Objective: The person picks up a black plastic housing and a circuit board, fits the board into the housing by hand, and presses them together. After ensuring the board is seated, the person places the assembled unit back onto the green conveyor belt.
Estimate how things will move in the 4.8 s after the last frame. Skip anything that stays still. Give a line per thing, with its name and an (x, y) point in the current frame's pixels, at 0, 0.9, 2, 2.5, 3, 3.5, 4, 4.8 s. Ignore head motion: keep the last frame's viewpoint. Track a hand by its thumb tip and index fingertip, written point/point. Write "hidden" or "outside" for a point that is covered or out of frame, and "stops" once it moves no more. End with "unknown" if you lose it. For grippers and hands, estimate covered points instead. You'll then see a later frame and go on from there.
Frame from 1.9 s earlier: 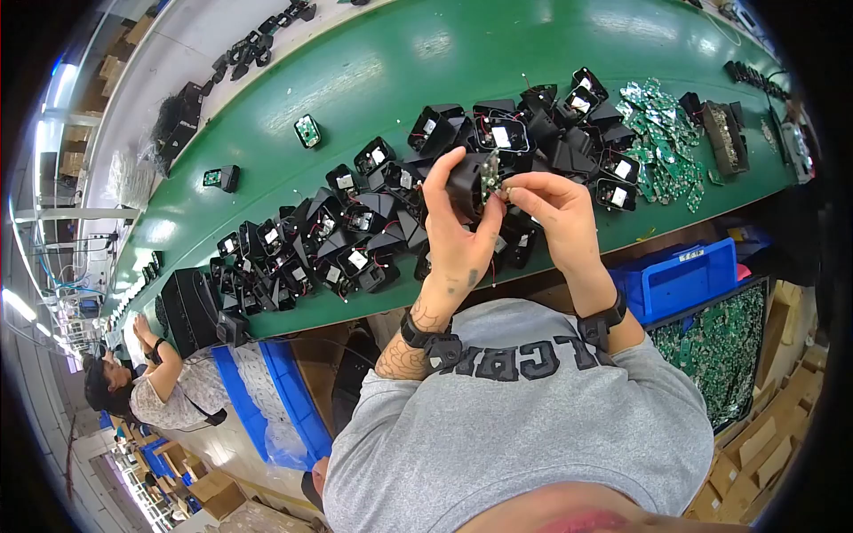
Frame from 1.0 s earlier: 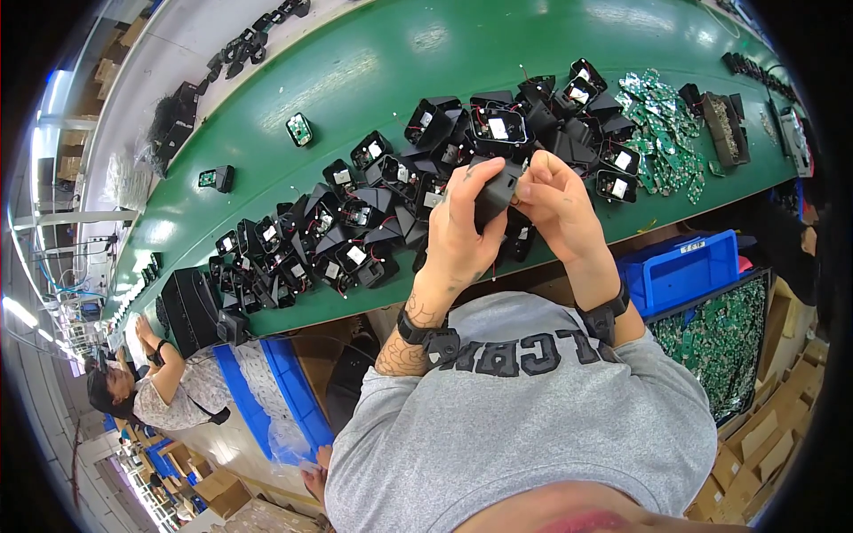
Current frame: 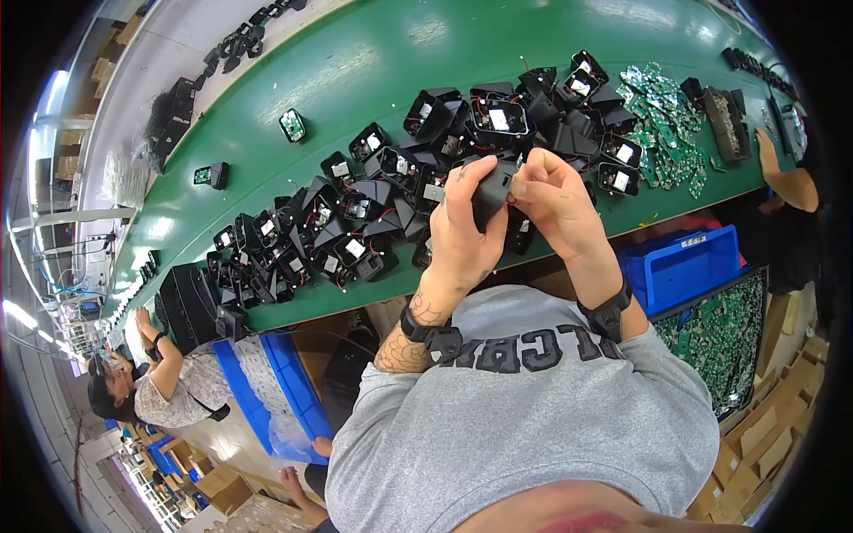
black plastic housing: (490, 191) (487, 196) (479, 188) (475, 183) (487, 181) (511, 178) (511, 183) (514, 187)
green circuit board: hidden hidden (496, 186) (485, 185) (488, 182) (515, 177) (512, 183) (517, 186)
left hand: (504, 197)/(480, 159) (499, 203)/(478, 167) (491, 211)/(472, 153) (478, 190)/(475, 148) (501, 209)/(470, 153) (523, 206)/(492, 141) (523, 208)/(496, 143) (516, 217)/(486, 139)
right hand: (517, 187)/(545, 180) (513, 191)/(542, 185) (511, 191)/(511, 187) (503, 193)/(502, 185) (507, 191)/(519, 162) (531, 176)/(534, 169) (521, 172)/(521, 133) (524, 181)/(512, 140)

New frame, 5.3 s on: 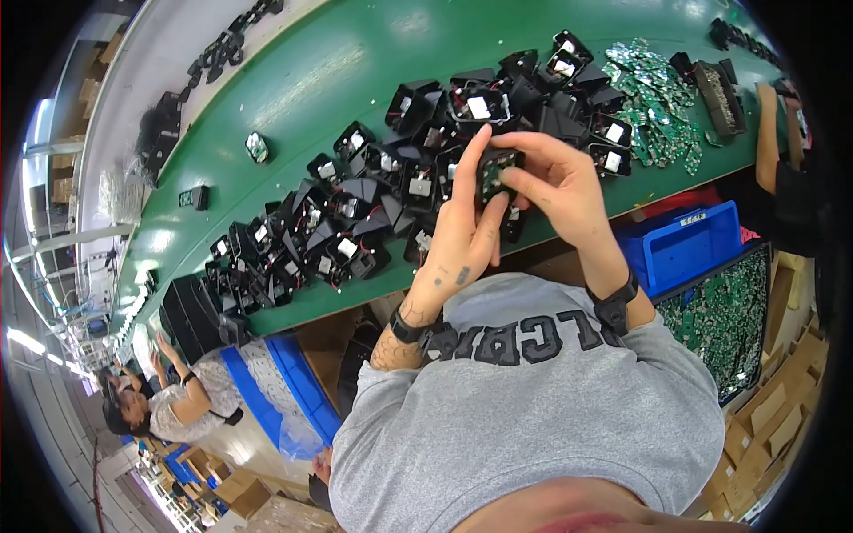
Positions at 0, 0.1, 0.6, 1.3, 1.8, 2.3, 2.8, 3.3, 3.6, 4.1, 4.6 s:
black plastic housing: (498, 175) (490, 177) (303, 89) (296, 117) stops
green circuit board: (498, 173) (490, 177) (302, 86) (296, 115) stops
black plastic housing: (610, 161) (610, 161) (598, 158) (596, 184) (516, 181) (515, 209) (432, 206) (458, 240) (402, 298) (410, 283) (374, 304)
left hand: (496, 203)/(477, 135) (491, 198)/(477, 137) (312, 96)/(290, 80) (526, 211)/(524, 154) (540, 215)/(518, 151) (521, 229)/(518, 176) (453, 225)/(422, 179) (483, 253)/(441, 212) (434, 306)/(387, 281) (429, 288)/(391, 259) (382, 313)/(355, 292)
right hand: (504, 177)/(493, 141) (500, 179)/(491, 145) (622, 165)/(630, 164) (606, 185)/(610, 168) (547, 220)/(552, 204) (586, 211)/(582, 203) (654, 106)/(655, 108) (601, 94)/(600, 83) (587, 160)/(590, 136) (605, 167)/(611, 157) (615, 162)/(615, 148)

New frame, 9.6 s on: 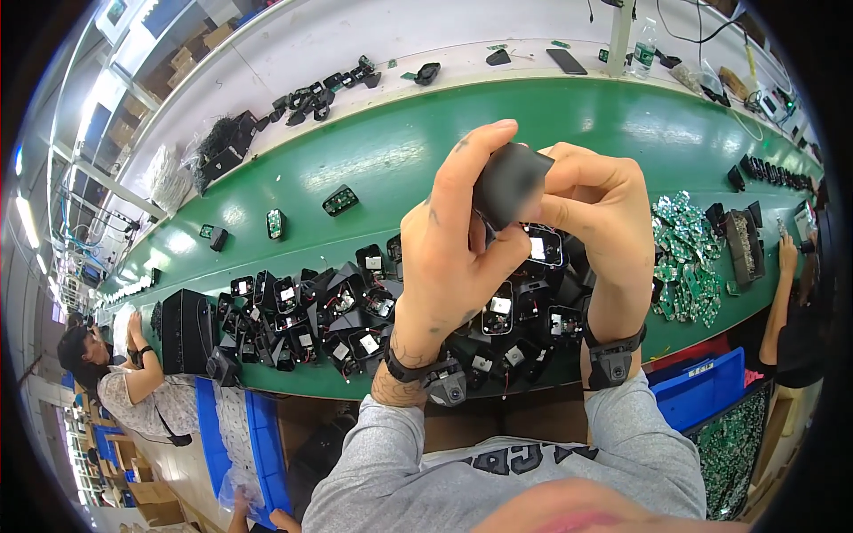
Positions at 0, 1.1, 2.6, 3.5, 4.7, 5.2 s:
black plastic housing: (512, 184) (506, 181) (534, 212) (494, 166) (487, 167) (479, 172)
left hand: (500, 217)/(491, 126) (523, 214)/(465, 115) (530, 224)/(505, 153) (504, 208)/(473, 113) (521, 213)/(435, 110) (520, 210)/(422, 106)
right hand: (524, 212)/(525, 193) (529, 215)/(530, 191) (531, 220)/(528, 204) (526, 220)/(534, 188) (532, 198)/(539, 176) (512, 196)/(521, 176)

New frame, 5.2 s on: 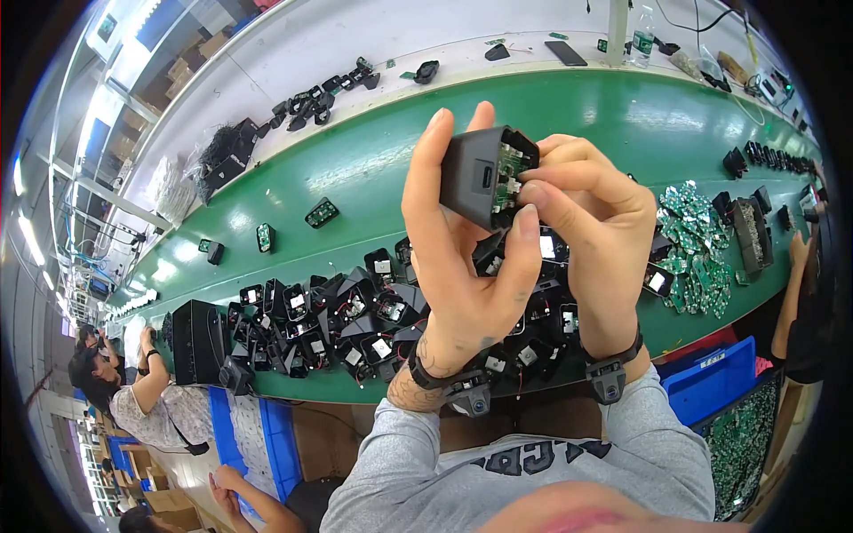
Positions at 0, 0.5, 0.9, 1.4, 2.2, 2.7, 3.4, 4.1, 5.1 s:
black plastic housing: (486, 177) (520, 180) (525, 169) (475, 147) (495, 193) (530, 198) (544, 163) (536, 165) (536, 165)
green circuit board: (508, 180) (535, 189) (527, 171) (473, 151) (496, 191) (528, 194) (545, 160) (536, 162) (536, 162)
left hand: (529, 214)/(424, 112) (544, 224)/(461, 110) (543, 213)/(495, 117) (493, 180)/(435, 107) (509, 206)/(493, 126) (518, 211)/(501, 116) (342, 266)/(321, 165) (427, 306)/(428, 209) (620, 297)/(629, 244)
right hand: (521, 200)/(528, 179) (556, 218)/(562, 192) (555, 213)/(565, 194) (553, 215)/(511, 173) (579, 185)/(554, 142) (537, 186)/(525, 131) (538, 154)/(536, 136) (635, 183)/(643, 167) (694, 282)/(679, 266)

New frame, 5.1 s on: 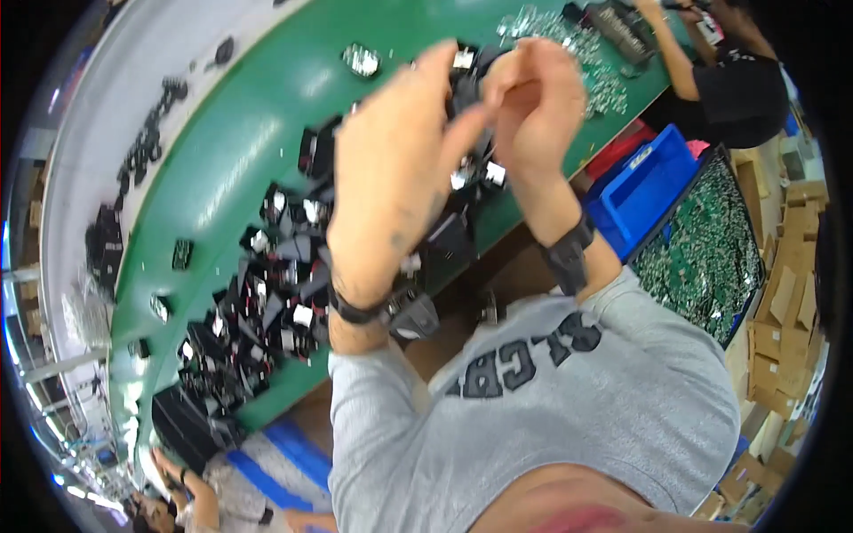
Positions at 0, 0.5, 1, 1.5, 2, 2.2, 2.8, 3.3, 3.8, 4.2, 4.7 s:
black plastic housing: hidden (489, 309) (497, 313) (498, 309) (534, 278) (518, 206) (232, 247) (228, 253) (228, 253) (228, 253) hidden
black plastic housing: hidden hidden (456, 322) (463, 307) (475, 317) (476, 315) (357, 357) (244, 387) hidden hidden hidden
left hand: (475, 116)/(452, 61) (386, 172)/(373, 156) (390, 264)/(391, 234) (472, 316)/(440, 276) (492, 312)/(479, 287) (491, 314)/(479, 293) (481, 309)/(472, 278) (257, 383)/(213, 380) (237, 360)/(212, 356) (476, 295)/(468, 269) (427, 279)/(435, 267)
right hand: (555, 62)/(528, 56) (490, 315)/(485, 296) (503, 315)/(471, 274) (516, 302)/(482, 287) (546, 272)/(526, 263) (529, 213)/(507, 189) (227, 241)/(223, 222) (506, 322)/(484, 317) (491, 336)/(477, 325) (497, 324)/(490, 316) (482, 372)/(442, 358)

